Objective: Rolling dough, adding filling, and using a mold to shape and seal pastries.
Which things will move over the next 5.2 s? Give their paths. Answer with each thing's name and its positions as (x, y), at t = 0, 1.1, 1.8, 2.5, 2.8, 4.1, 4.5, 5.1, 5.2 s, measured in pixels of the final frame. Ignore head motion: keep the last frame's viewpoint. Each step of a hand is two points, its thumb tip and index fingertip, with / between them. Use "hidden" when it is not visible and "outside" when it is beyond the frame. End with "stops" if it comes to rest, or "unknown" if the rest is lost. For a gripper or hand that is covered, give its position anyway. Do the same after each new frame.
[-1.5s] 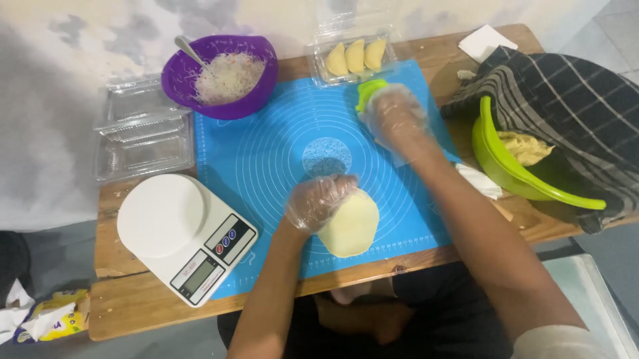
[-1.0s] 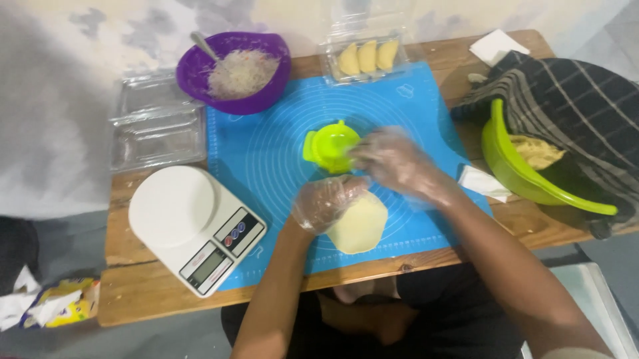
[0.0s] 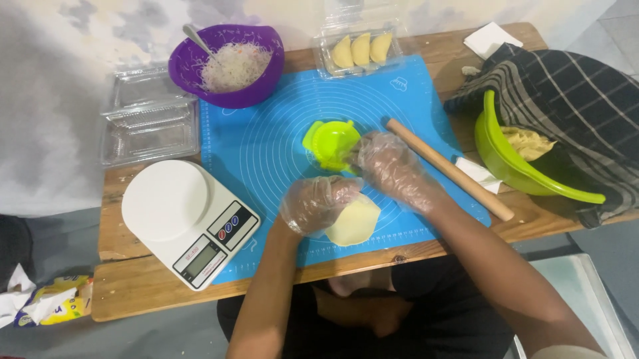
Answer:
green plastic pastry mold: (333, 144) (344, 153) (345, 155) (345, 164) stops
flat round dough sheet: (351, 218) (351, 217) (351, 219) (364, 233) (362, 239) (346, 159) (346, 154) (342, 156) (341, 157)
left hand: (351, 199)/(344, 186) (345, 191)/(348, 187) (344, 192)/(351, 188) (351, 218)/(333, 221) (316, 232)/(333, 213) (319, 139)/(314, 140) (316, 135)/(316, 136) stops
right hand: (352, 159)/(349, 164) (364, 169)/(355, 155) (374, 177)/(372, 175) (384, 229)/(381, 225) (394, 236)/(387, 234) (362, 142)/(356, 139) (362, 128)/(356, 127) (355, 137)/(349, 135) (355, 138)/(349, 135)

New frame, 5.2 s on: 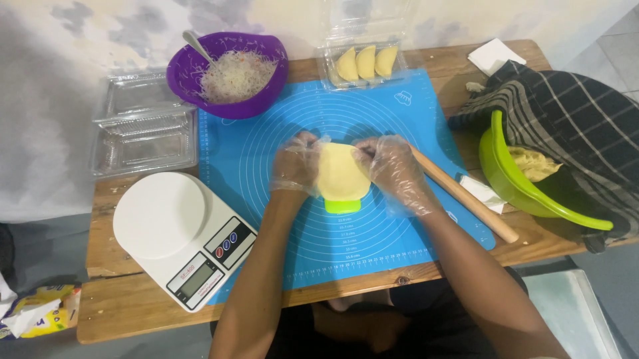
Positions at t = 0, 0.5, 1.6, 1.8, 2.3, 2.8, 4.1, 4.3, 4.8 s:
flat round dough sheet: (341, 172) (344, 173) (345, 171) (345, 172) (351, 176) (350, 181) stops
left hand: (321, 148)/(316, 146) (341, 173)/(338, 155) (308, 151)/(308, 160) (329, 180)/(331, 182) (336, 198)/(331, 187) (333, 202)/(329, 200) (330, 171)/(323, 154) (333, 174)/(323, 154) (334, 178)/(326, 157)
right hand: (357, 153)/(350, 150) (358, 154)/(348, 147) (352, 193)/(353, 195) (360, 199)/(356, 197) (361, 203)/(363, 204) (358, 207)/(359, 209) (367, 167)/(369, 161) (363, 163)/(361, 160) (369, 158)/(369, 158)

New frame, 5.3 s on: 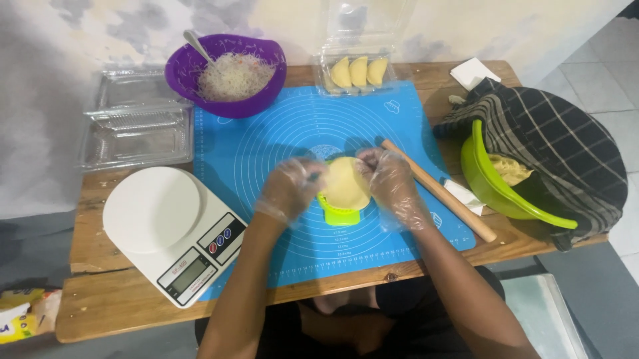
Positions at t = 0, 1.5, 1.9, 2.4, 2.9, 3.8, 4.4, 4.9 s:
flat round dough sheet: (345, 183) (373, 224) (372, 247) (360, 218) stops
wooden rolling pin: (439, 190) (439, 190) (439, 190) (437, 190) (398, 209) (371, 198) (371, 205) (373, 234)
left hand: (327, 183)/(322, 170) (362, 230)/(362, 183) (347, 225)/(353, 211) (377, 248)/(384, 214) (349, 232)/(340, 218) (349, 151)/(320, 116) (346, 167)/(321, 132) (350, 217)/(325, 188)
right hand: (357, 166)/(357, 163) (381, 211)/(367, 200) (394, 226)/(386, 217) (426, 202)/(428, 190) (413, 227)/(407, 208) (380, 160)/(377, 133) (401, 156)/(390, 143) (424, 204)/(403, 186)

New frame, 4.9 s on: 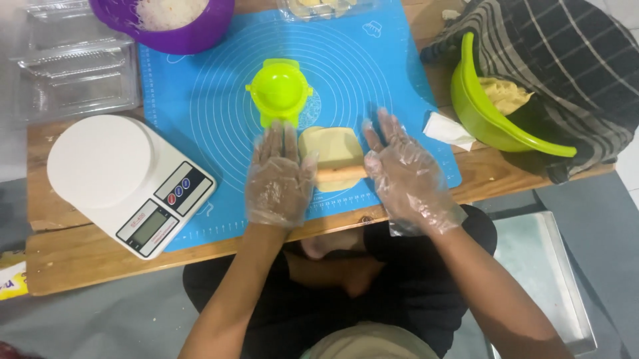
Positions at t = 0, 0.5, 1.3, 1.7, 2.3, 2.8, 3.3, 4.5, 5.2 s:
wooden rolling pin: (344, 174) (355, 185) (381, 180) (374, 174) (377, 151) (377, 151) (377, 151) (376, 141) (365, 117)
left hand: (317, 155)/(291, 125) (313, 150)/(308, 130) (307, 133)/(303, 130) (326, 120)/(327, 121) (338, 120)/(334, 109) (331, 119)/(330, 103) (332, 119)/(332, 103) (333, 127)/(318, 90) (333, 80)/(314, 43)
right hand: (401, 137)/(378, 118) (370, 198)/(364, 165) (411, 190)/(406, 172) (390, 176)/(384, 162) (346, 132)/(346, 127) (342, 131)/(340, 135) (343, 120)/(340, 125) (365, 119)/(376, 80) (363, 68)/(369, 39)

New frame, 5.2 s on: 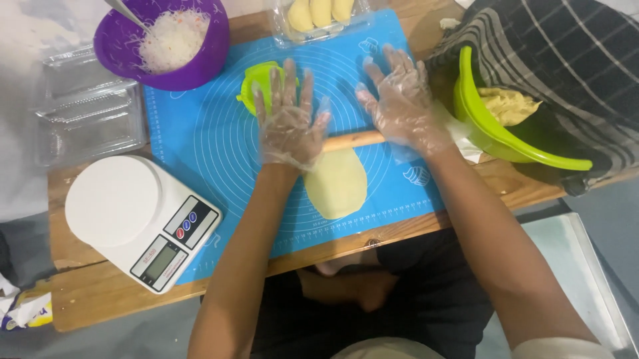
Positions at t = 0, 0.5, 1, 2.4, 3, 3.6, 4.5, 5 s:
wooden rolling pin: (363, 138) (373, 158) (373, 185) (383, 220) (378, 167) (377, 204) (363, 178) (348, 156)
left hand: (330, 101)/(308, 67) (329, 146)/(308, 106) (334, 173)/(311, 135) (343, 210)/(318, 160) (316, 114)/(290, 79) (354, 205)/(324, 157) (336, 175)/(311, 134) (309, 132)/(279, 97)
right hand: (359, 88)/(364, 57) (364, 130)/(373, 100) (377, 179)/(385, 144) (377, 221)/(372, 174) (371, 115)/(375, 83) (393, 169)/(389, 136) (344, 147)/(348, 104) (325, 104)/(334, 71)

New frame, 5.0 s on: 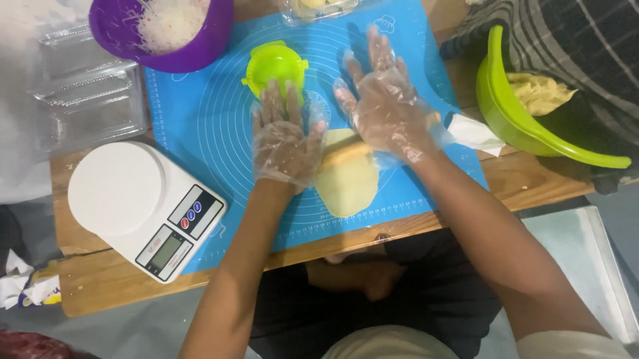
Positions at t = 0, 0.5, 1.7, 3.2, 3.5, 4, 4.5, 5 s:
wooden rolling pin: (361, 148) (375, 182) (360, 128) (365, 129) (374, 160) (387, 209) (439, 148) (434, 116)
left hand: (320, 120)/(288, 82) (350, 189)/(319, 138) (286, 68)/(244, 32) (303, 78)/(265, 38) (335, 144)/(298, 101) (351, 250)/(345, 214) (326, 142)/(320, 135) (344, 122)/(333, 123)
right hand: (338, 90)/(348, 52) (367, 152)/(370, 108) (383, 31)/outside (391, 40)/outside (403, 95)/(401, 57) (416, 235)/(394, 193) (455, 177)/(462, 153) (447, 140)/(450, 120)

